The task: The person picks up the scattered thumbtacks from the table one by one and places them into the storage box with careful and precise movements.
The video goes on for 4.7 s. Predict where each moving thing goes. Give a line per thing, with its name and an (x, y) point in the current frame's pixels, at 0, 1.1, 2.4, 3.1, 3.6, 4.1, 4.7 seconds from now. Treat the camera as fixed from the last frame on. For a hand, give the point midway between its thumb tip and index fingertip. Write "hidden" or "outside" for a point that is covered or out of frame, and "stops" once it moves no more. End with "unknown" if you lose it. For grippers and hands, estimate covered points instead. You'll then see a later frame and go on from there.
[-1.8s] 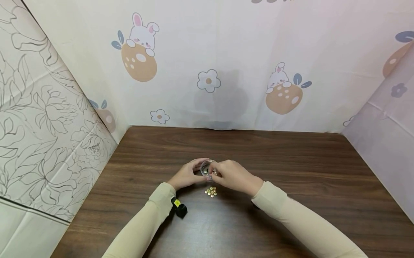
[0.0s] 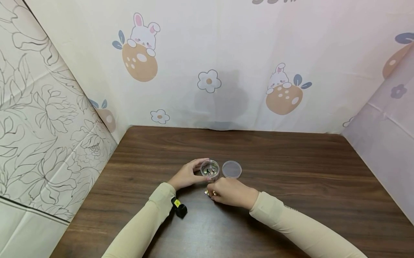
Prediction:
gold thumbtack: (211, 196) (212, 176) (209, 170) hidden hidden hidden hidden
right hand: (218, 198) (218, 178) (215, 170) (220, 178) (222, 194) stops

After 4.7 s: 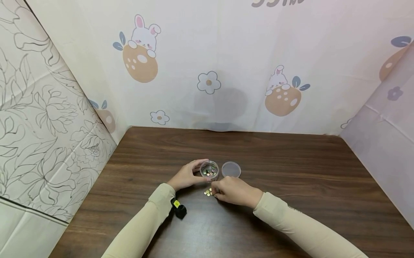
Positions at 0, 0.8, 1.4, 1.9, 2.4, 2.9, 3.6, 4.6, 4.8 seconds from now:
gold thumbtack: (213, 195) (213, 193) (213, 176) (212, 168) (211, 167) hidden hidden hidden hidden
right hand: (222, 196) (221, 193) (221, 177) (219, 169) (217, 168) (221, 169) unknown

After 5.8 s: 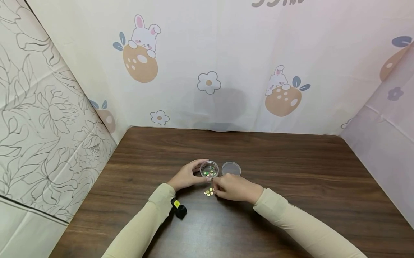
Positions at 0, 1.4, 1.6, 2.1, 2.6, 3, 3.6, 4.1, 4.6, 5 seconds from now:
gold thumbtack: (215, 191) (214, 168) (213, 168) (212, 166) hidden hidden hidden hidden hidden hidden
right hand: (223, 194) (221, 170) (221, 169) (220, 167) (222, 171) (221, 183) (220, 191) (221, 189) stops

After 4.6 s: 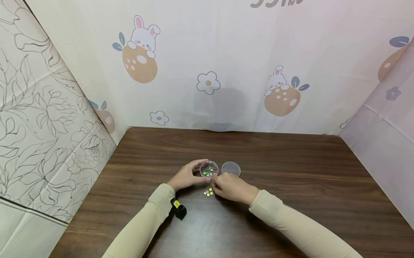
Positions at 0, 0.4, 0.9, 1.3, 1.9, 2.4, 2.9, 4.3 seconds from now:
gold thumbtack: (213, 188) (213, 189) (214, 187) (213, 185) (213, 171) (213, 167) (213, 166) hidden
right hand: (222, 189) (222, 189) (221, 186) (220, 185) (220, 171) (220, 168) (219, 167) (219, 190)

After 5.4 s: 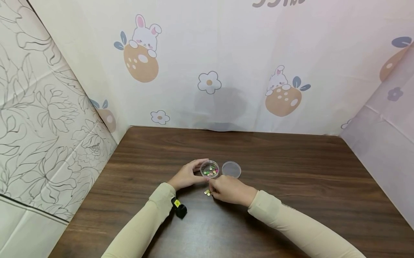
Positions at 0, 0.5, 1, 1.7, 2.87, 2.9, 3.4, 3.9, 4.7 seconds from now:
gold thumbtack: (212, 193) (211, 192) (212, 188) (213, 171) (212, 167) (212, 167) hidden hidden hidden
right hand: (220, 194) (219, 194) (220, 189) (221, 172) (218, 168) (218, 168) (219, 174) unknown

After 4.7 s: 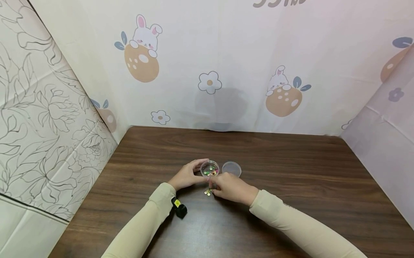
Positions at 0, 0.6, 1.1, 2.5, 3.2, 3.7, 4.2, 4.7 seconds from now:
gold thumbtack: (211, 189) (211, 190) (211, 189) (212, 167) (211, 166) hidden hidden hidden
right hand: (218, 191) (219, 192) (220, 192) (219, 168) (218, 167) (220, 174) (218, 187) (216, 197)

